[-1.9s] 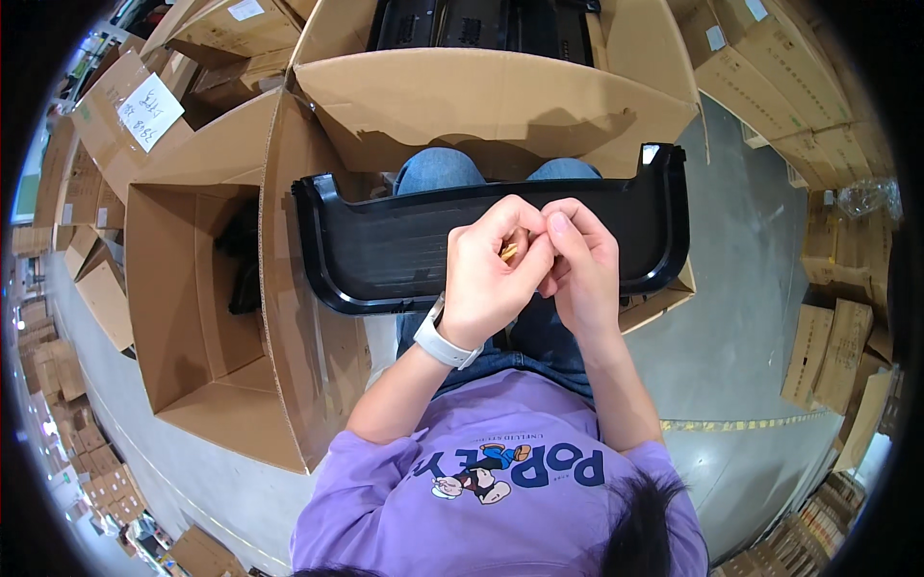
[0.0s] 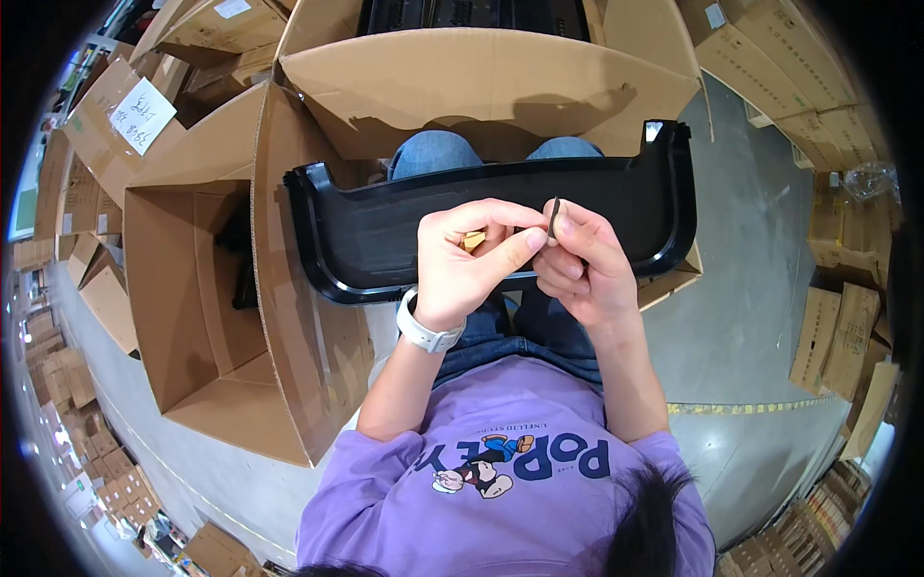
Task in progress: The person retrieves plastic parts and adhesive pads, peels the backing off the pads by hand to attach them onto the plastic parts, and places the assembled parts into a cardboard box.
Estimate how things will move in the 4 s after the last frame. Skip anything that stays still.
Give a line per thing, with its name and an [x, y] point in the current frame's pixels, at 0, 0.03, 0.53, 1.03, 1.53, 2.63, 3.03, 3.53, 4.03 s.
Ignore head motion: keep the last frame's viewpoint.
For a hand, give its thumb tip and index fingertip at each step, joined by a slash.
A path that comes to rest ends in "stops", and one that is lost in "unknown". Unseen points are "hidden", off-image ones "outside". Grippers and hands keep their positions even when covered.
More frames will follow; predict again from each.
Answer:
small dark adhesive pad: [554, 218] [554, 218] [551, 218] [549, 212] [531, 217] [539, 222] [534, 241] [543, 228] [538, 230]
yellow backing paper scraps: [474, 239] [474, 240] [475, 236] [477, 238] [474, 234] [485, 237] [481, 248] [416, 238] [428, 243]
left hand: [540, 237]/[539, 223] [539, 238]/[539, 224] [537, 232]/[537, 218] [536, 231]/[533, 221] [523, 225]/[521, 223] [528, 224]/[529, 230] [528, 243]/[522, 242] [447, 215]/[458, 231] [459, 223]/[467, 239]
right hand: [565, 218]/[558, 243] [565, 218]/[561, 243] [563, 217]/[559, 244] [560, 214]/[561, 241] [536, 230]/[534, 210] [545, 248]/[545, 239] [546, 251]/[551, 245] [555, 223]/[557, 223] [547, 225]/[553, 226]

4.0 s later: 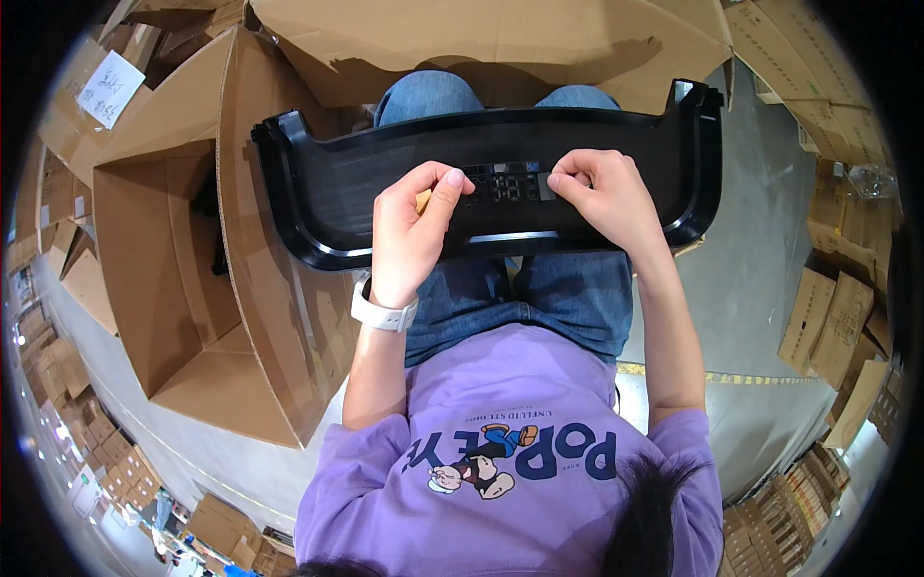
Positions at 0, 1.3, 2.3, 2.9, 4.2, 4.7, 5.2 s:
black plastic panel: [491, 183] [488, 184] [269, 240] [287, 228] [229, 228] stops
left hand: [460, 175]/[467, 194] [537, 133]/[490, 124] [248, 275]/[255, 273] [284, 244]/[299, 249] [208, 217]/[219, 219] outside outside
right hand: [558, 181]/[563, 182] [686, 219]/[688, 231] [630, 145]/[628, 170] [630, 140]/[633, 167] [609, 113]/[589, 107] [540, 90]/[522, 77] [587, 80]/[563, 76]

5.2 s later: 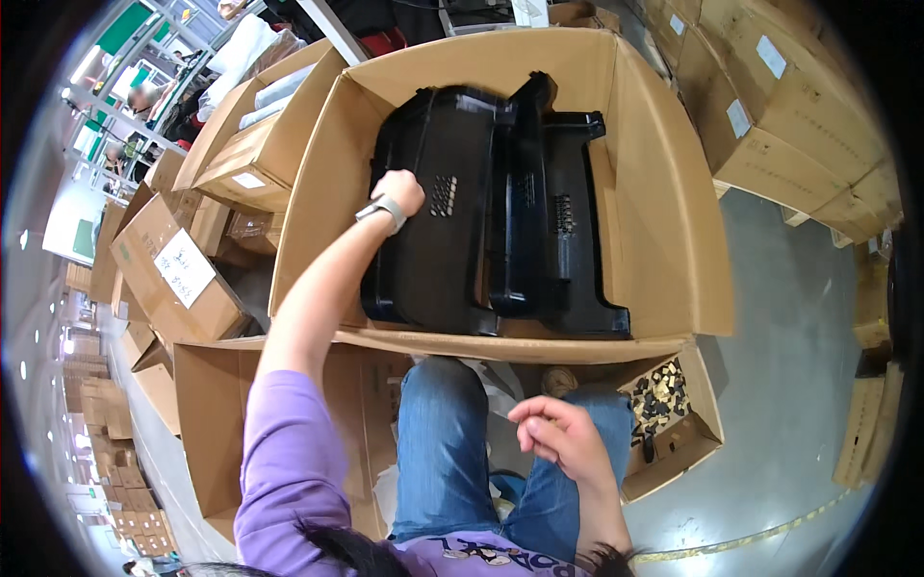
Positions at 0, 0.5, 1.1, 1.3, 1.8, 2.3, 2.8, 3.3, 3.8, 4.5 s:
black plastic panel: [437, 205] [306, 150] [488, 467] [500, 445] [471, 439] [440, 470] stops
small dark adhesive pad: hidden hidden hidden hidden hidden [415, 520] [422, 524] [430, 513] [435, 523] [436, 525]
left hand: [414, 185]/[404, 190] [305, 240]/[310, 252] [537, 515]/[536, 525] [534, 477]/[531, 493] [494, 516]/[505, 528] [406, 524]/[404, 516] [419, 527]/[408, 516] [426, 521]/[420, 513] [433, 533]/[428, 527] [433, 525]/[433, 518]
right hand: [528, 423]/[511, 416] [592, 389]/[571, 359] [694, 427]/[694, 414] [695, 388]/[700, 387] [584, 466]/[579, 415] [414, 526]/[420, 530] [422, 517]/[417, 526] [430, 516]/[439, 531] [435, 514]/[442, 530] [434, 517]/[436, 534]

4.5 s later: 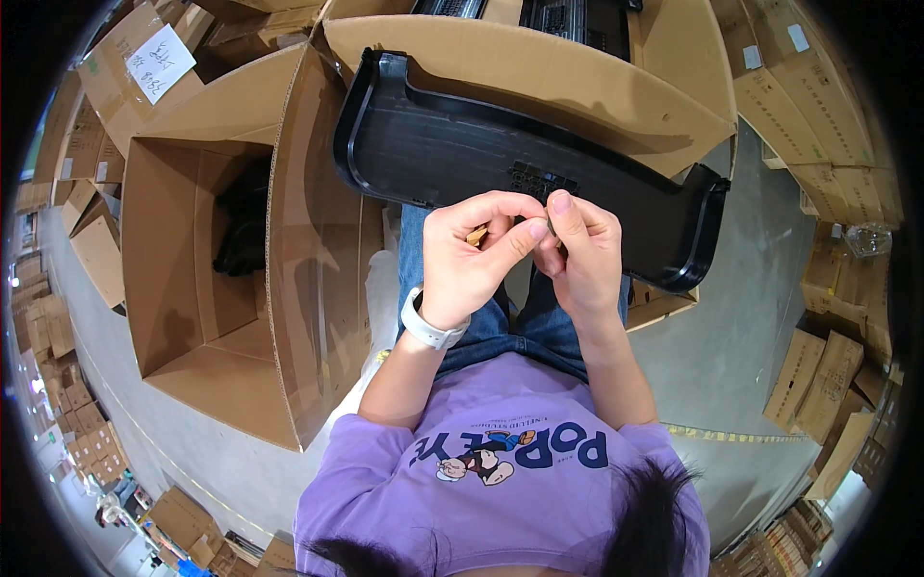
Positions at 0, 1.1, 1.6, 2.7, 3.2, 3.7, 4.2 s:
small dark adhesive pad: [550, 221] [533, 207] [526, 210] [527, 231] [538, 253] [576, 208] [572, 205]
left hand: [541, 225]/[543, 212] [513, 220]/[512, 212] [526, 227]/[521, 225] [521, 228]/[515, 237] [530, 256]/[520, 260] [496, 207]/[497, 232] [492, 207]/[495, 227]
right hand: [561, 196]/[541, 242] [588, 189]/[571, 247] [534, 229]/[535, 212] [533, 262]/[549, 250] [549, 266]/[550, 262] [589, 206]/[592, 209] [586, 203]/[588, 204]

